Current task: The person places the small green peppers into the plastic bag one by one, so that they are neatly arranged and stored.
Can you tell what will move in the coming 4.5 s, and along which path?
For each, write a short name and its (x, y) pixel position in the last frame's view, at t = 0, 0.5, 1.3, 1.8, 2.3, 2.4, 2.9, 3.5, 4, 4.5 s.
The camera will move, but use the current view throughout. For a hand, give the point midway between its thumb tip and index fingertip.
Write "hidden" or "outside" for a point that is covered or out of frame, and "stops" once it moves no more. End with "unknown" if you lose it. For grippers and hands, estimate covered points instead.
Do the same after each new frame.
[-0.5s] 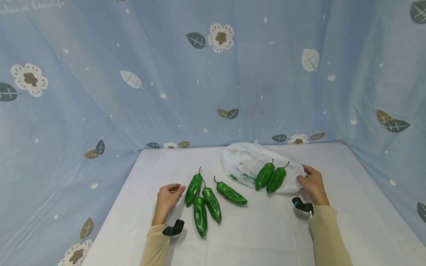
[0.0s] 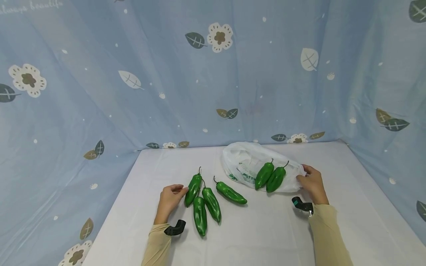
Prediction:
small green pepper: (193, 189) (193, 189) (193, 189) (189, 187) (187, 183) (187, 181) (189, 179) (193, 175) (197, 173) (203, 169)
left hand: (183, 190) (186, 189) (188, 190) (183, 188) (181, 183) (181, 182) (183, 179) (187, 176) (192, 172) (198, 168)

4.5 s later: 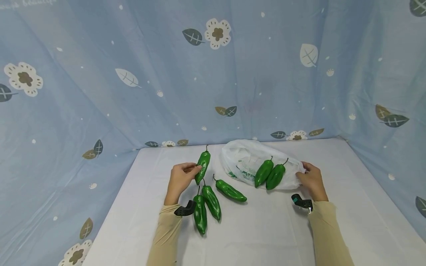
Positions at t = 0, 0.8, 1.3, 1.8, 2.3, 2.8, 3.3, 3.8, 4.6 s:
small green pepper: (202, 167) (212, 165) (218, 165) (223, 164) (228, 163) (233, 163) (236, 163) (241, 163) (248, 164)
left hand: (198, 166) (208, 165) (214, 165) (219, 164) (224, 163) (229, 163) (233, 163) (238, 163) (246, 164)

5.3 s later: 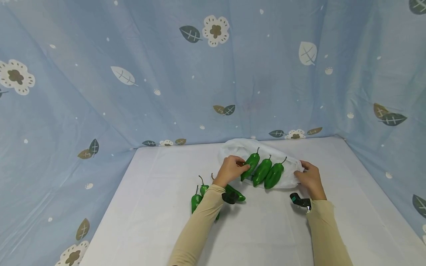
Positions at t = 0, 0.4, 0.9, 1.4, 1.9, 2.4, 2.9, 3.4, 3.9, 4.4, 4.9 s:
left hand: (248, 166) (249, 167) (250, 168) (250, 170) (250, 170) (251, 171) (251, 172) (250, 169) (245, 167) (237, 166) (228, 169)

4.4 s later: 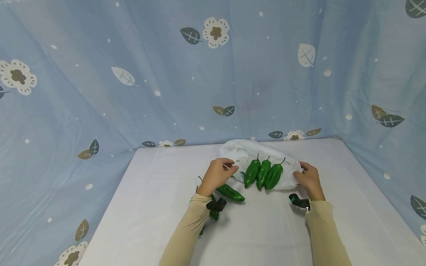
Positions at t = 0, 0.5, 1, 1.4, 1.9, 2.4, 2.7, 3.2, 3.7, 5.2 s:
small green pepper: (198, 213) (198, 213) (198, 213) (198, 213) (198, 213) (198, 213) (198, 213) (198, 213) (199, 215) (189, 200)
left hand: (236, 167) (228, 169) (219, 175) (209, 178) (196, 183) (190, 190) (190, 193) (190, 200) (194, 205) (183, 190)

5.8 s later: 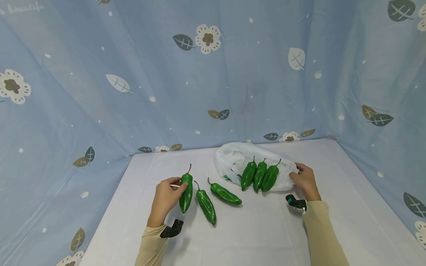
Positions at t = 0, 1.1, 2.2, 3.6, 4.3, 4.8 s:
small green pepper: (186, 192) (200, 176) (209, 169) (228, 161) (234, 162) (236, 164)
left hand: (182, 183) (197, 168) (208, 161) (229, 153) (235, 156) (237, 157)

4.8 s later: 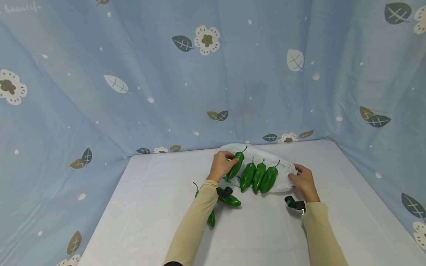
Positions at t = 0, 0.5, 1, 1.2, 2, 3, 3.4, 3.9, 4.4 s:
left hand: (236, 159) (237, 161) (238, 163) (239, 164) (239, 165) (232, 160) (226, 160) (219, 163) (209, 170)

